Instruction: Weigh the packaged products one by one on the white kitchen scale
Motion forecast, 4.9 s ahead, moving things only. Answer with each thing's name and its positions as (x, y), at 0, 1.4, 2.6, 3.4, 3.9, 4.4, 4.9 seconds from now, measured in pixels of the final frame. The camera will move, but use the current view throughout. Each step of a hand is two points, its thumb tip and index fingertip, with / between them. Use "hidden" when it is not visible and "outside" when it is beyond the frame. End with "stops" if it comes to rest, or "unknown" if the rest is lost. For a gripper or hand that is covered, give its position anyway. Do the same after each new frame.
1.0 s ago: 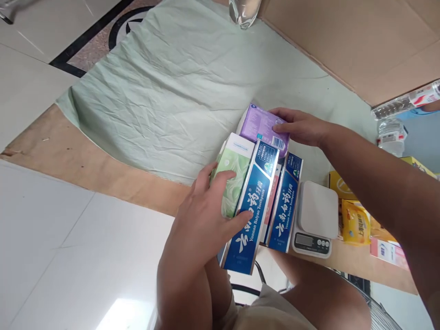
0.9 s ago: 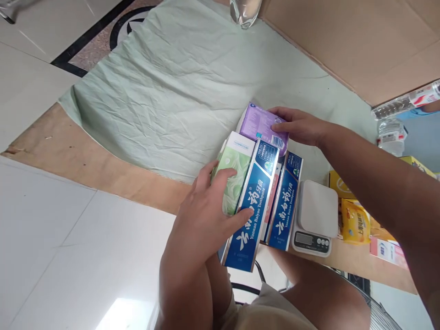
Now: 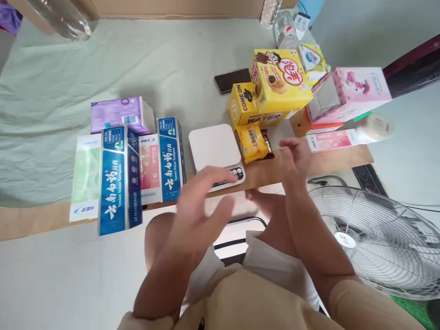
small yellow packet: (252, 142) (273, 143) (224, 147) (223, 147) (189, 143) (185, 138) (189, 149)
right hand: (283, 147)/(283, 141) (283, 148)/(284, 143) (240, 153)/(235, 149) (214, 155)/(223, 133) (180, 151)/(187, 135) (185, 145)/(187, 135) (240, 144)/(238, 133)

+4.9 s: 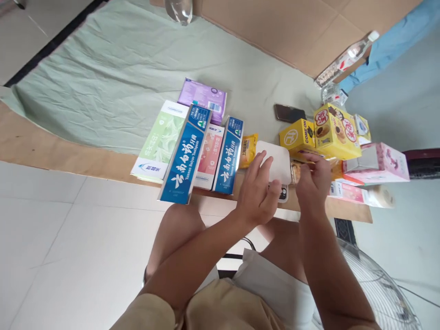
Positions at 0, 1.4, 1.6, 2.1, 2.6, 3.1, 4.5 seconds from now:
clear-wrapped pastry snack: (296, 172) (289, 153) (278, 158) (276, 158) (270, 179) (245, 180) (242, 178)
left hand: (279, 180)/(275, 157) (323, 183)/(305, 160) (297, 179)/(288, 157) (294, 183)/(285, 160) (293, 222)/(279, 192) (272, 231)/(268, 222) (317, 193)/(309, 177)
right hand: (300, 164)/(298, 154) (286, 173)/(285, 159) (286, 172)/(284, 159) (286, 171)/(284, 159) (270, 196)/(275, 188) (249, 192)/(247, 188) (300, 181)/(306, 173)

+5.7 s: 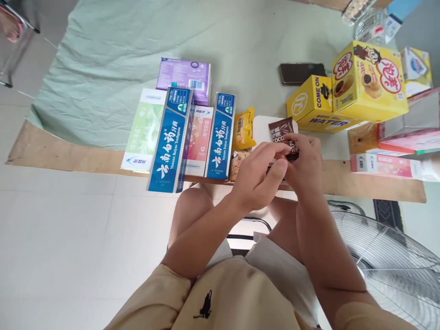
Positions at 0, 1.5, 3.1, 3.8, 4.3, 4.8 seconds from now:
brown cocoa packet: (284, 137) (240, 125) stops
yellow cream puff box: (369, 81) (372, 76) (285, 129) (249, 63) (237, 80) (234, 78)
large pink floral box: (411, 120) (411, 120) (411, 120) hidden hidden (426, 112)
left hand: (289, 157)/(294, 153) (375, 72)/(356, 67) (281, 146)/(272, 125) (208, 112)/(223, 104) (197, 120)/(214, 108) (206, 112)/(226, 102)

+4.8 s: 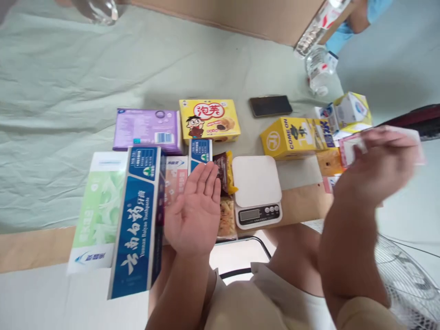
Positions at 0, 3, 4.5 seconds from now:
yellow COME ON WATER box: (297, 137) (295, 171) (195, 115)
left hand: (184, 188)/(205, 166) (303, 227)/(294, 236) (190, 220)/(185, 174)
right hand: (360, 147)/(371, 141) (351, 161)/(335, 152) (215, 117)/(213, 92)

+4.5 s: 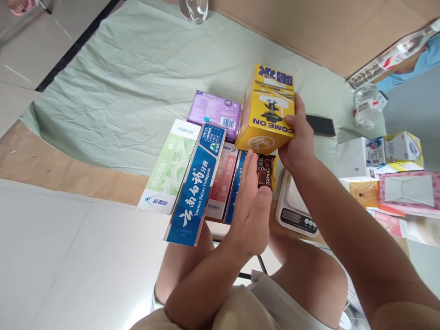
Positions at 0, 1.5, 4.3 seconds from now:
large pink floral box: (410, 192) outside (215, 84)
left hand: (260, 188)/(256, 152) outside (102, 166)/(155, 145)
right hand: (285, 114)/(287, 94) outside (233, 117)/(224, 53)

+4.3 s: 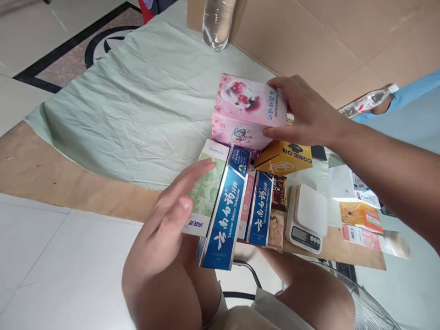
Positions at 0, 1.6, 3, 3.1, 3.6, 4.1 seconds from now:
pink toothpaste box: (364, 238) (364, 238) (357, 217) (343, 206) (323, 201) (343, 207)
right hand: (263, 142)/(261, 89) (409, 242)/(407, 242) (366, 231)/(375, 216) (352, 223)/(365, 206) (343, 208)/(346, 197) unknown

